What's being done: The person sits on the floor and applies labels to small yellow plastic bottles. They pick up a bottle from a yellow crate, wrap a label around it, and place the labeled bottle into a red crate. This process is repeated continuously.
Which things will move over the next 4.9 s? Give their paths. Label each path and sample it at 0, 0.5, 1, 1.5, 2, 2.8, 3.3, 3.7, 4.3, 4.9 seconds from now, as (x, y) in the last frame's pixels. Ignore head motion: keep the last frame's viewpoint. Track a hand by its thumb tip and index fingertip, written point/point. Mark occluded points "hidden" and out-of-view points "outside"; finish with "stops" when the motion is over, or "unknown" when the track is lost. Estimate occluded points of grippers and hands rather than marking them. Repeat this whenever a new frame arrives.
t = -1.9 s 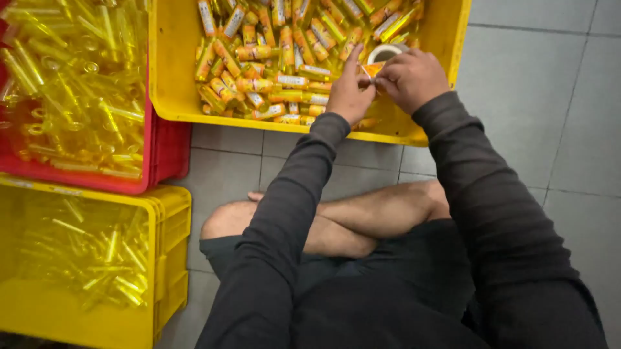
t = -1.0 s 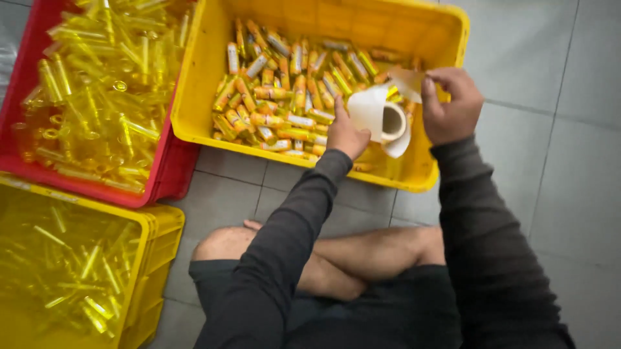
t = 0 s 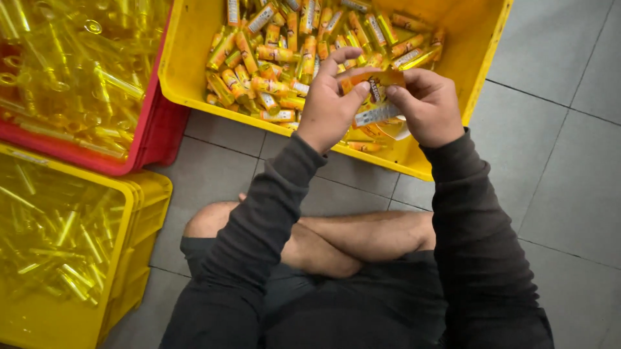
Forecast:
orange printed label: (374, 95) (370, 88) (324, 83) (298, 64) (326, 60) (414, 94) (406, 100) (399, 105) (426, 123) (434, 96)
small yellow plastic bottle: hidden hidden hidden hidden hidden (362, 78) (357, 82) (358, 90) (372, 97) (372, 96)
left hand: (362, 93)/(359, 54) (334, 90)/(323, 52) (304, 89)/(303, 80) (176, 45)/(179, 29) (139, 10)/(132, 10) (363, 102)/(356, 65) (351, 100)/(351, 73) (352, 108)/(350, 83) (366, 113)/(366, 91) (372, 104)/(367, 90)
right hand: (393, 92)/(391, 86) (399, 85)/(393, 74) (341, 88)/(338, 68) (316, 65)/(314, 68) (340, 63)/(341, 67) (432, 87)/(429, 85) (415, 101)/(422, 84) (407, 105)/(413, 101) (434, 124)/(437, 116) (435, 96)/(441, 83)

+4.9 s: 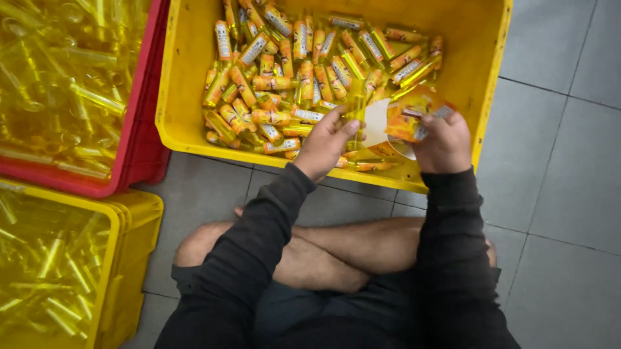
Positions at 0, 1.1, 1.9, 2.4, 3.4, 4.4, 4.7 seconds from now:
orange printed label: (417, 116) (400, 114) (394, 123) (391, 124) (388, 126) stops
small yellow plastic bottle: (355, 114) (356, 101) (361, 103) (360, 105) (361, 106) (365, 109) (361, 103)
left hand: (355, 123)/(350, 106) (345, 109)/(350, 87) (354, 107)/(354, 90) (348, 110)/(355, 94) (353, 109)/(367, 95) (355, 110)/(371, 94) (351, 106)/(360, 83)
right hand: (418, 117)/(424, 103) (404, 107)/(407, 105) (397, 112)/(401, 113) (395, 112)/(398, 112) (393, 113)/(397, 114) (392, 113)/(397, 117) (387, 121)/(396, 126)

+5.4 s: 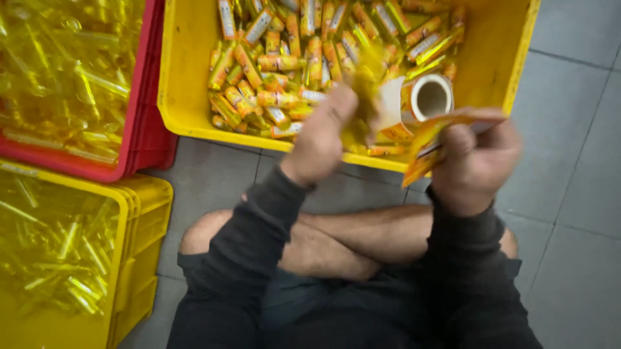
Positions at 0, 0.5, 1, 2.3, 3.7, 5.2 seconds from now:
orange printed label: (441, 141) (412, 141) (412, 141) (408, 133) (400, 138) (401, 136)
small yellow plastic bottle: (364, 97) (380, 118) (383, 119) (382, 115) (382, 125) (395, 128)
left hand: (351, 97)/(376, 95) (359, 117)/(387, 95) (366, 117)/(397, 97) (392, 157)/(395, 94) (384, 159)/(404, 108) (381, 146)/(391, 109)
right hand: (457, 131)/(461, 124) (423, 127)/(432, 130) (421, 127)/(431, 128) (418, 123)/(423, 124) (434, 125)/(433, 133) (407, 129)/(419, 125)

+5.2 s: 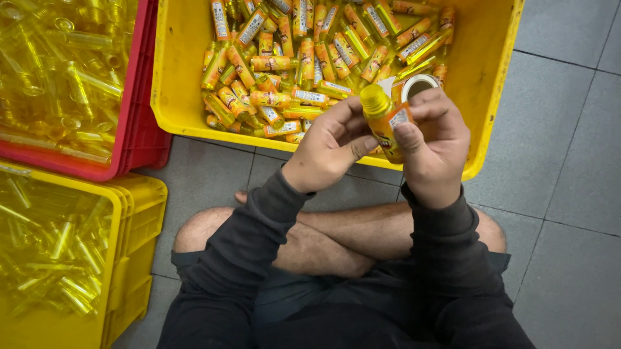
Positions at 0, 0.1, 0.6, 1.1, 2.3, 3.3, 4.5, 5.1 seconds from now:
roll of orange labels: (420, 92) (420, 92) (420, 92) (420, 92) (393, 112) (402, 97) (394, 96) (388, 108)
orange printed label: (393, 131) (386, 128) (370, 112) (363, 87) hidden hidden hidden hidden
small yellow plastic bottle: (387, 123) (381, 122) (365, 111) (358, 85) (360, 93) hidden hidden hidden
orange printed label: hidden hidden hidden hidden hidden (381, 79) (382, 89) (418, 85)
left hand: (374, 142)/(383, 105) (375, 147)/(381, 103) (363, 119)/(364, 94) (348, 88)/(322, 64) (373, 119)/(346, 77) (358, 102)/(362, 92) (359, 116)/(363, 57) (357, 117)/(357, 61)
right hand: (399, 123)/(410, 120) (391, 127)/(409, 112) (375, 119)/(385, 114) (368, 100)/(376, 87) (402, 97)/(402, 80) (412, 82)/(438, 57) (376, 107)/(377, 101) (446, 78)/(434, 82)

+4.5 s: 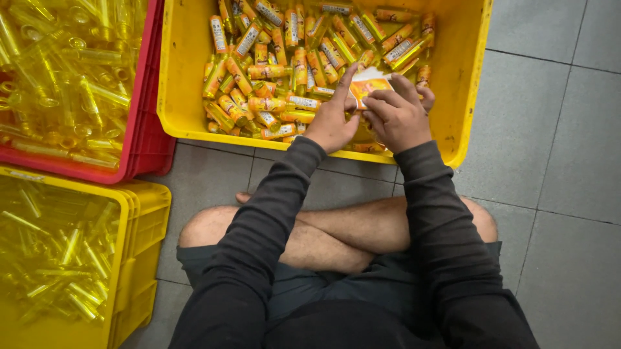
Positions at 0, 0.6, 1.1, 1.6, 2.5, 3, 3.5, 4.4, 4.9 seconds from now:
roll of orange labels: (383, 97) (379, 110) (377, 118) stops
orange printed label: (372, 92) (404, 86) (356, 122) (355, 82) (315, 79) (164, 51) (106, 57) (325, 48) (385, 86)
small yellow plastic bottle: hidden hidden hidden hidden hidden hidden hidden (268, 60) (319, 81)
left hand: (353, 117)/(353, 64) (351, 119)/(348, 69) (337, 113)/(323, 91) (333, 98)/(317, 71) (288, 112)/(281, 92) (136, 79)/(133, 72) (92, 91)/(66, 95) (275, 70)/(270, 58) (333, 95)/(326, 92)
right hand: (368, 108)/(368, 103) (427, 78)/(417, 83) (356, 132)/(352, 131) (382, 108)/(399, 67) (321, 86)/(323, 95) (179, 60)/(180, 69) (114, 60)/(120, 68) (335, 60)/(331, 59) (388, 94)/(391, 105)

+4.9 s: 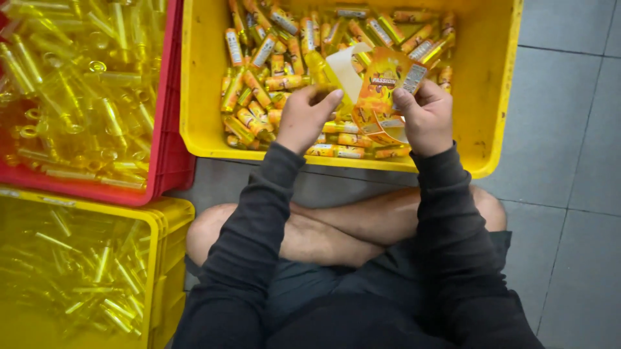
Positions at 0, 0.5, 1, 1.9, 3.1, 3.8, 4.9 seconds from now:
orange printed label: (391, 81) (394, 89) (385, 95) stops
small yellow plastic bottle: (325, 80) (334, 82) (328, 82) (332, 86) (341, 84) (345, 84) (347, 85)
left hand: (339, 94)/(333, 90) (341, 100)/(328, 82) (326, 98)/(311, 74) (333, 98)/(320, 77) (339, 93)/(332, 72) stops
right hand: (395, 90)/(398, 100) (407, 93)/(401, 92) (393, 95)/(390, 105) stops

